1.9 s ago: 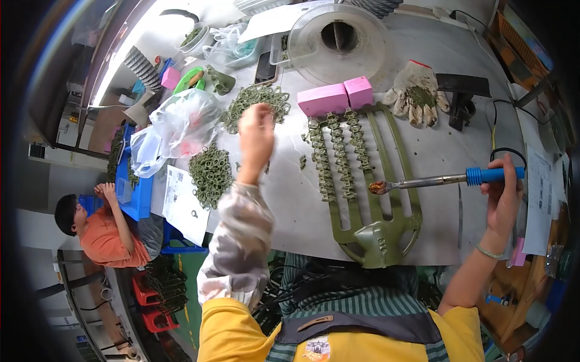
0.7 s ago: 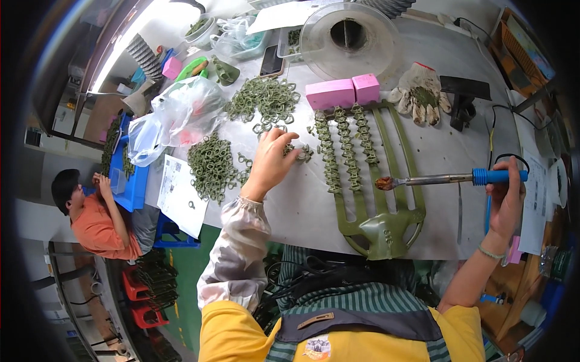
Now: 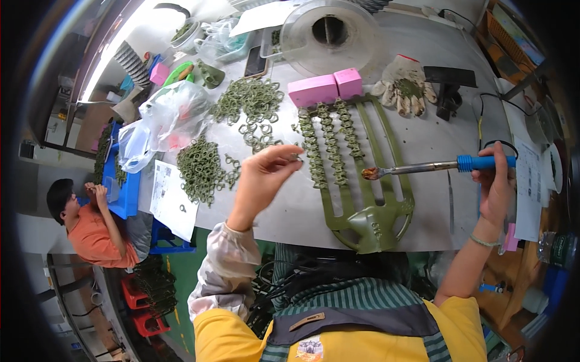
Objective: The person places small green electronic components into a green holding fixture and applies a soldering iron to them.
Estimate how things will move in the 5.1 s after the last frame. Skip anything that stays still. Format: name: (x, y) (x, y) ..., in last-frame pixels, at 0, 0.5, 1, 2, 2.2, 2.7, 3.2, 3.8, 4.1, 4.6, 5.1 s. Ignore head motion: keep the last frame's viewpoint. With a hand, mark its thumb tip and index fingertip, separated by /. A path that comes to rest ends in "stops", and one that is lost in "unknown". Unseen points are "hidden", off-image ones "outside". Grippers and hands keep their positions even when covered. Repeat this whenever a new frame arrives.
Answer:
soldering iron with blue handle: (440, 166) (431, 158) (442, 169) (437, 167) (432, 163) (443, 176) (443, 178) (437, 171) (440, 172) (462, 164) (460, 156)
small green plastic ring: (297, 158) (355, 162) (358, 161) hidden hidden hidden hidden hidden hidden hidden hidden
small green plastic ring: hidden hidden hidden (348, 172) (352, 170) (360, 170) hidden hidden hidden hidden hidden
small green plastic ring: hidden hidden hidden hidden hidden hidden (265, 145) (362, 177) (362, 178) hidden hidden
left hand: (298, 167)/(300, 150) (358, 163)/(359, 156) (353, 154)/(354, 146) (354, 173)/(358, 164) (359, 170)/(360, 164) (318, 145)/(317, 136) (261, 149)/(261, 141) (361, 179)/(364, 172) (362, 178)/(363, 172) (374, 249)/(392, 234) (270, 157)/(275, 144)
right hand: (499, 146)/(487, 154) (483, 140)/(469, 148) (498, 146)/(484, 155) (492, 147)/(480, 154) (483, 143)/(469, 151) (501, 149)/(486, 159) (503, 152)/(488, 161) (491, 148)/(477, 156) (493, 147)/(480, 157) (519, 159)/(508, 160) (518, 154)/(507, 154)

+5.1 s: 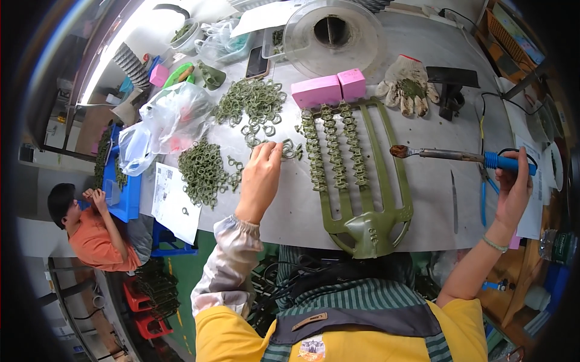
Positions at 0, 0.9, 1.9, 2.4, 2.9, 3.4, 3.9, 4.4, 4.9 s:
soldering iron with blue handle: (465, 157) (432, 118) (441, 130) (440, 125) (434, 122) (442, 136) (443, 137) (447, 137) (435, 127)
small green plastic ring: hidden hidden hidden hidden hidden hidden (261, 123) (288, 116) (365, 118)
left hand: (275, 158)/(280, 146) (368, 104)/(368, 97) (276, 117)/(261, 116) (357, 112)/(360, 104) (366, 113)/(368, 106) (264, 129)/(260, 124) (262, 121)/(259, 117) (289, 118)/(289, 107) (370, 119)/(372, 112)
right hand: (522, 155)/(511, 154) (479, 111)/(466, 117) (494, 123)/(482, 128) (490, 118)/(477, 123) (481, 113)/(468, 119) (495, 127)/(484, 130) (498, 128)/(486, 133) (500, 130)/(488, 133) (481, 119)/(469, 125)

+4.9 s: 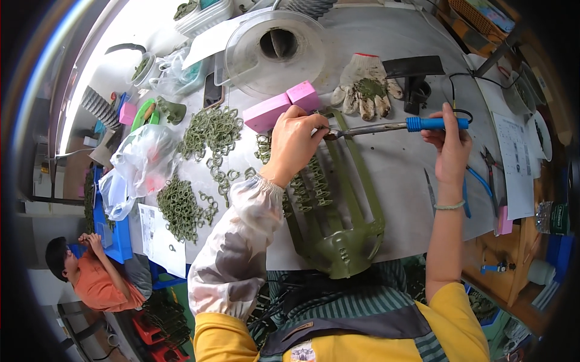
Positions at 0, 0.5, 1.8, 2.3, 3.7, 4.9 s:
soldering iron with blue handle: (396, 127) (411, 137) (398, 132) (416, 141) (401, 138) (417, 153)
left hand: (325, 132)/(326, 124) (285, 120)/(281, 110) (328, 140)/(329, 133) (282, 120)/(279, 110) (332, 148)/(333, 142) (237, 166)/(239, 161)
right hand: (447, 108)/(434, 117) (470, 117)/(457, 123) (451, 113)/(438, 121) (474, 123)/(461, 128) (452, 117)/(439, 126) (478, 131)/(465, 136)

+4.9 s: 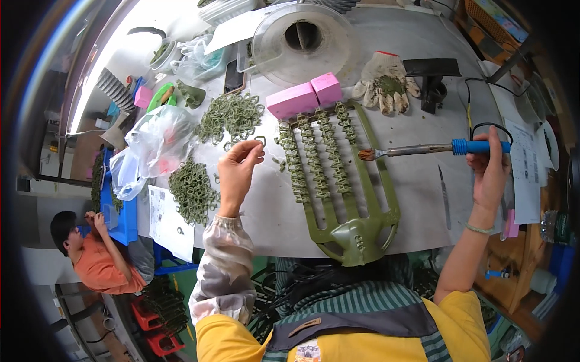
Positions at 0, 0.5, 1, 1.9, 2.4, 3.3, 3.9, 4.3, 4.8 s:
soldering iron with blue handle: (435, 148) (431, 144) (425, 140) (434, 154) (432, 149) (437, 159) (437, 156) (431, 154) (441, 166)
small green plastic ring: (259, 142) (353, 145) (353, 145) hidden hidden hidden hidden hidden hidden
small green plastic ring: hidden hidden hidden (239, 166) (351, 153) hidden hidden hidden hidden
small green plastic ring: hidden hidden hidden hidden hidden (235, 160) (351, 161) (355, 160) hidden
left hand: (259, 148)/(260, 144) (350, 147)/(353, 139) (353, 143)/(354, 140) (232, 170)/(235, 162) (354, 155)/(355, 146) (238, 162)/(229, 159) (354, 162)/(356, 154) (359, 161)/(360, 155) (238, 142)/(232, 142)
right hand: (492, 131)/(480, 136) (485, 126)/(472, 134) (474, 122)/(461, 130) (492, 134)/(480, 139) (486, 132)/(473, 139) (495, 138)/(482, 144) (492, 136)/(479, 143) (483, 133)/(469, 141) (500, 143)/(488, 150)

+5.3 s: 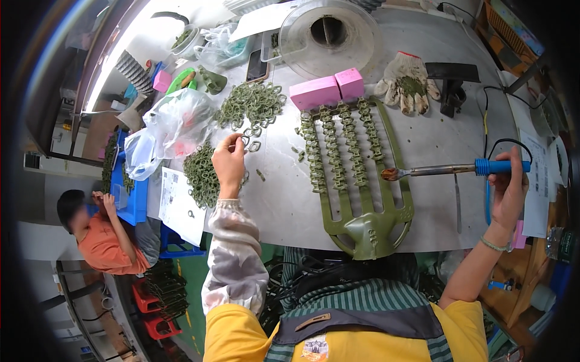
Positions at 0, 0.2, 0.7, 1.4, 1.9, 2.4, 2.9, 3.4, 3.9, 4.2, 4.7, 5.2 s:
soldering iron with blue handle: (457, 169) (460, 170) (452, 163) (460, 177) (462, 176) (451, 170) (464, 180) (459, 179) (462, 178) (455, 173) (473, 181) (477, 162)
small green plastic ring: (245, 140) (291, 144) (381, 166) hidden hidden hidden hidden hidden hidden hidden hidden hidden
small green plastic ring: hidden hidden hidden hidden (298, 136) (376, 174) hidden hidden hidden hidden hidden hidden
small green plastic ring: hidden hidden hidden hidden hidden (262, 146) (262, 146) (261, 148) (387, 180) (396, 184) hidden hidden
left hand: (243, 139)/(244, 136) (285, 143)/(289, 136) (383, 167)/(385, 159) (261, 119)/(253, 114) (296, 140)/(296, 131) (382, 174)/(384, 167) (326, 141)/(324, 134) (259, 148)/(257, 142) (375, 182)/(378, 175) (382, 185)/(387, 179) (382, 179)/(386, 171) (246, 133)/(248, 123)
right hand: (516, 153)/(504, 158) (518, 155)/(505, 160) (503, 146)/(489, 154) (514, 155)/(503, 161) (519, 160)/(506, 165) (504, 152)/(490, 159) (520, 162)/(509, 167) (520, 161)/(507, 168) (516, 159)/(503, 165) (507, 153)/(494, 159) (525, 164)/(513, 169) (530, 156)/(520, 158)

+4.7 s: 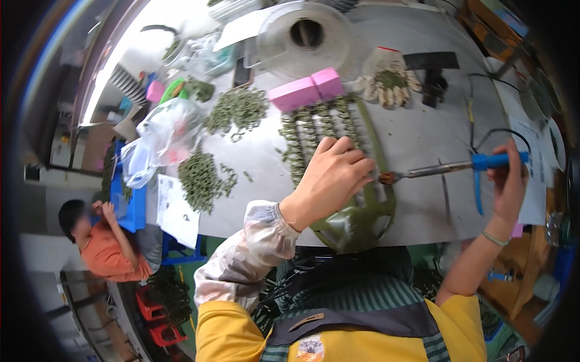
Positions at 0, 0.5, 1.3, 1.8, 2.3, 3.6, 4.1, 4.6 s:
soldering iron with blue handle: (455, 167) (459, 147) (423, 104) (428, 106) (437, 115) (441, 119) (424, 107) (435, 115)
small green plastic ring: hidden (233, 131) (353, 94) (350, 96) (352, 96) (352, 96) hidden hidden
small green plastic ring: hidden hidden hidden hidden hidden (282, 111) (358, 105) hidden
left hand: (358, 173)/(361, 165) (230, 140)/(231, 130) (354, 96)/(355, 89) (351, 97)/(354, 88) (237, 136)/(251, 119) (278, 111)/(280, 104) (358, 102)/(360, 97) (345, 95)/(344, 88)
right hand: (509, 143)/(498, 151) (515, 134)/(505, 139) (470, 93)/(459, 100) (476, 95)/(465, 102) (491, 108)/(479, 111) (496, 111)/(484, 116) (471, 94)/(459, 102) (486, 104)/(476, 109)

